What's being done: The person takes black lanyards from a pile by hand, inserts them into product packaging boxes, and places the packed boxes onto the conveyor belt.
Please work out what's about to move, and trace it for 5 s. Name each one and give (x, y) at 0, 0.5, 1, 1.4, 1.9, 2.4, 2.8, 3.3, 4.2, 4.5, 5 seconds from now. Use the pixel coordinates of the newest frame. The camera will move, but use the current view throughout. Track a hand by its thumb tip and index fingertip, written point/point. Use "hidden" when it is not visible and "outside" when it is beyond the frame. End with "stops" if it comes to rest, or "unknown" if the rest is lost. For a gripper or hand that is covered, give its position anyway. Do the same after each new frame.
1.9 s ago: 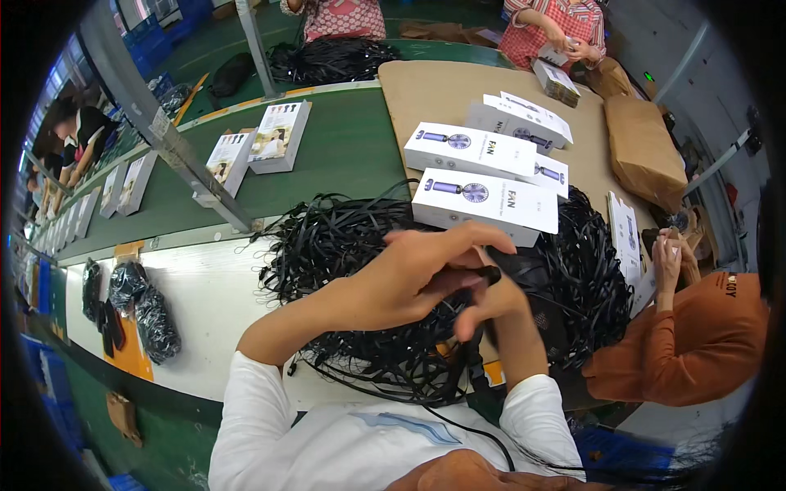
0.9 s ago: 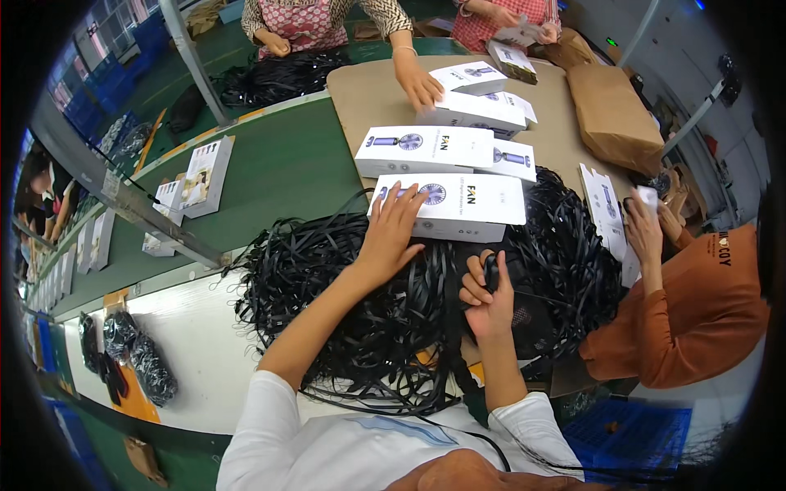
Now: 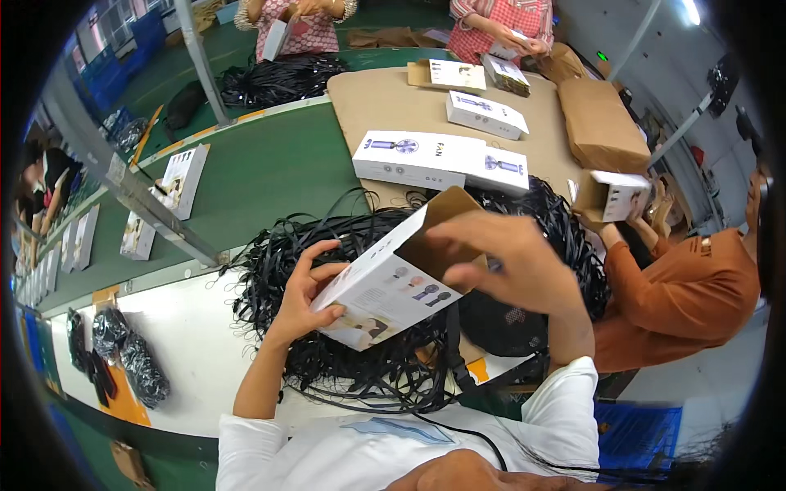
white fan packaging box: (393, 277) (303, 200) (244, 163) (213, 175) stops
white fan packaging box: (418, 160) (418, 160) (418, 160) (418, 160) (418, 160) (418, 160) (418, 160) (420, 200) (386, 281) (388, 278) (293, 177)
black lanyard: hidden hidden (409, 317) (448, 295) (374, 291) (437, 265) (496, 185) (471, 207) hidden hidden hidden
left hand: (347, 312)/(333, 242) (276, 250)/(274, 236) (241, 201)/(228, 183) (425, 301)/(451, 280) (329, 279)/(373, 259) (365, 270)/(369, 256) (400, 293)/(403, 269) (370, 261)/(354, 213) (357, 336)/(345, 294) (355, 334)/(338, 284) (262, 227)/(268, 218)
right hand: (448, 275)/(438, 244) (434, 220)/(437, 181) (410, 318)/(411, 311) (489, 249)/(476, 273) (395, 334)/(367, 249) (514, 247)/(498, 262) (486, 179)/(482, 184) (445, 204)/(446, 188) (420, 298)/(429, 276) (420, 294)/(433, 274) (411, 302)/(407, 282)

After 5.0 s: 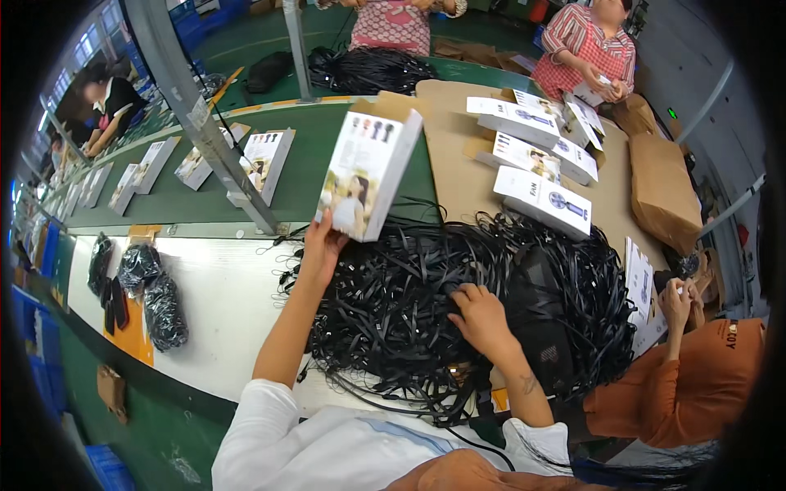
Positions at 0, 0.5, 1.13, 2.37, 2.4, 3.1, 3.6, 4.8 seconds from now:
white fan packaging box: (370, 169) (326, 147) (181, 167) stops
black lanyard: hidden (477, 307) (535, 313) (486, 277) (488, 273) (452, 259) (454, 267) (581, 271)
left hand: (327, 210)/(333, 203) (320, 183)/(305, 170) (448, 316)/(462, 304) (451, 280)/(468, 260) (446, 274)/(467, 255) (435, 265)/(438, 229) (442, 249)/(446, 232) (441, 262)/(445, 250)
right hand: (455, 316)/(456, 296) (484, 312)/(482, 305) (646, 297)/(627, 237) (523, 251)/(503, 254) (527, 253)/(507, 258) (457, 277)/(455, 252) (465, 278)/(450, 268) (571, 261)/(531, 258)

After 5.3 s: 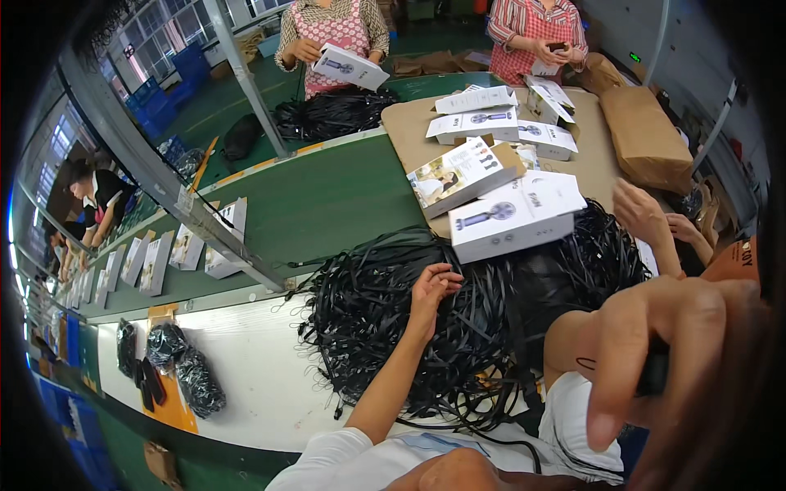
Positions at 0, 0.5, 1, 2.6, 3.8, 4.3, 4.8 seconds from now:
white fan packaging box: (513, 218) (513, 218) (513, 218) (504, 361) (288, 218) stops
black lanyard: hidden hidden hidden hidden (459, 293) (522, 325) (487, 329)
right hand: (615, 474)/(620, 467) (660, 457)/(658, 448) (638, 358)/(626, 356) (524, 352)/(512, 341) (459, 301)/(461, 293) (676, 298)/(632, 245) (475, 350)/(469, 351)

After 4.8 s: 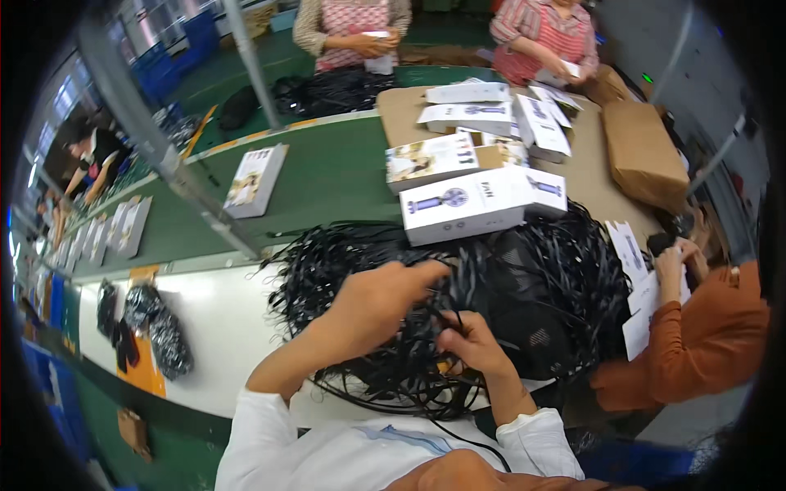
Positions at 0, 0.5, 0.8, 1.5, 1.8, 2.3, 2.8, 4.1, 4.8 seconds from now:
white fan packaging box: (464, 205) (486, 206) (483, 205) (418, 354) (389, 333) (351, 216) (178, 201) stops
white fan packaging box: hidden hidden hidden hidden hidden hidden (454, 217) (454, 217) (462, 197)
black lanyard: (450, 317) (527, 300) (527, 319) hidden hidden hidden hidden hidden hidden
black lanyard: hidden hidden hidden hidden hidden hidden (443, 309) (465, 306) (609, 315)
left hand: (416, 299)/(439, 271) (460, 250)/(454, 199) (446, 240)/(454, 190) (385, 357)/(427, 326) (373, 345)/(416, 315) (316, 256)/(312, 239) (301, 218)/(277, 198) (453, 325)/(452, 279) (410, 227)/(412, 185)
right hand: (436, 337)/(431, 337) (551, 287)/(533, 296) (543, 303)/(524, 305) (505, 348)/(487, 339) (475, 342)/(472, 307) (453, 249)/(453, 215) (443, 315)/(447, 310) (500, 291)/(484, 305) (630, 313)/(617, 317)

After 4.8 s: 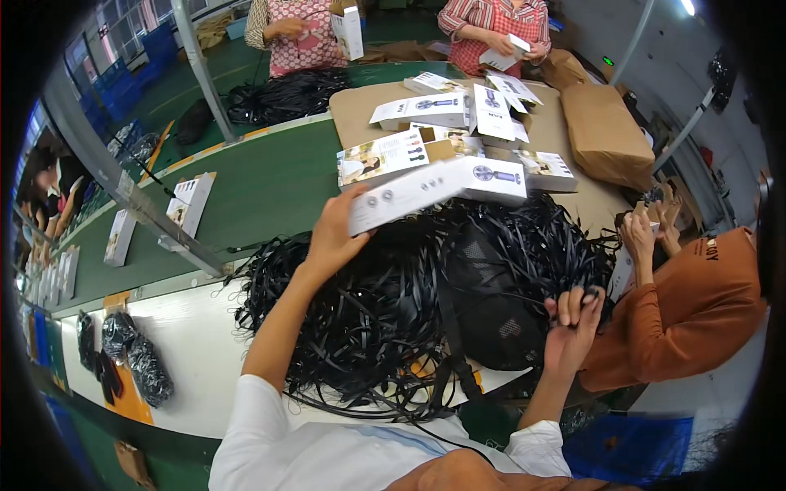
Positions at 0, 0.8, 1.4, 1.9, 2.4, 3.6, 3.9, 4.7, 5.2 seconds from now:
white fan packaging box: (411, 196) (354, 304) (261, 182) (214, 189) stops
white fan packaging box: (384, 158) (384, 158) (384, 158) (384, 158) (384, 158) (406, 158) (396, 166) (298, 238) (253, 177)
black lanyard: hidden hidden hidden (371, 305) (442, 298) (493, 284) (518, 267) hidden hidden
left hand: (365, 230)/(363, 188) (340, 352)/(334, 294) (244, 203)/(242, 201) (305, 237)/(303, 209) (371, 304)/(384, 290) (388, 190)/(386, 140) (377, 205)/(379, 149) (325, 282)/(281, 231) (276, 159)/(237, 142)
right hand: (599, 297)/(586, 301) (452, 265)/(460, 248) (403, 300)/(404, 292) (375, 311)/(376, 304) (615, 264)/(561, 231) (509, 265)/(499, 285) (536, 251)/(527, 260) (468, 288)/(484, 274) (621, 224)/(594, 213)

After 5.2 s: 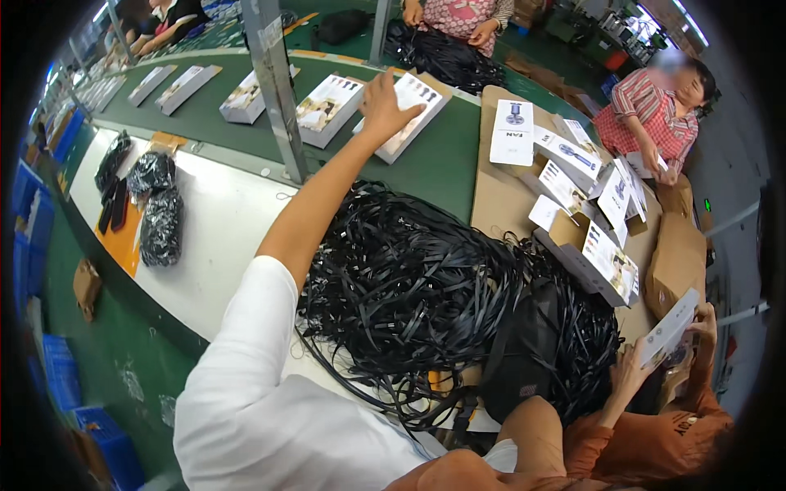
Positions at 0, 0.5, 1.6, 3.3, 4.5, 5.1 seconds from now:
white fan packaging box: (404, 115) (307, 97) stops
white fan packaging box: (598, 258) (598, 258) (598, 258) (598, 258) (499, 300) (445, 300)
black lanyard: hidden hidden (513, 305) (489, 297) (587, 304) (621, 320)
left hand: (423, 111)/(393, 70) (430, 311)/(449, 297) (416, 282)/(428, 241) (448, 293)/(467, 260) (433, 342)/(425, 265) (377, 341)/(374, 281)
right hand: (651, 361)/(638, 337) (582, 182)/(562, 167) (629, 346)/(635, 298) (501, 289)/(491, 281) (578, 285)/(566, 290) (661, 299)/(633, 301)

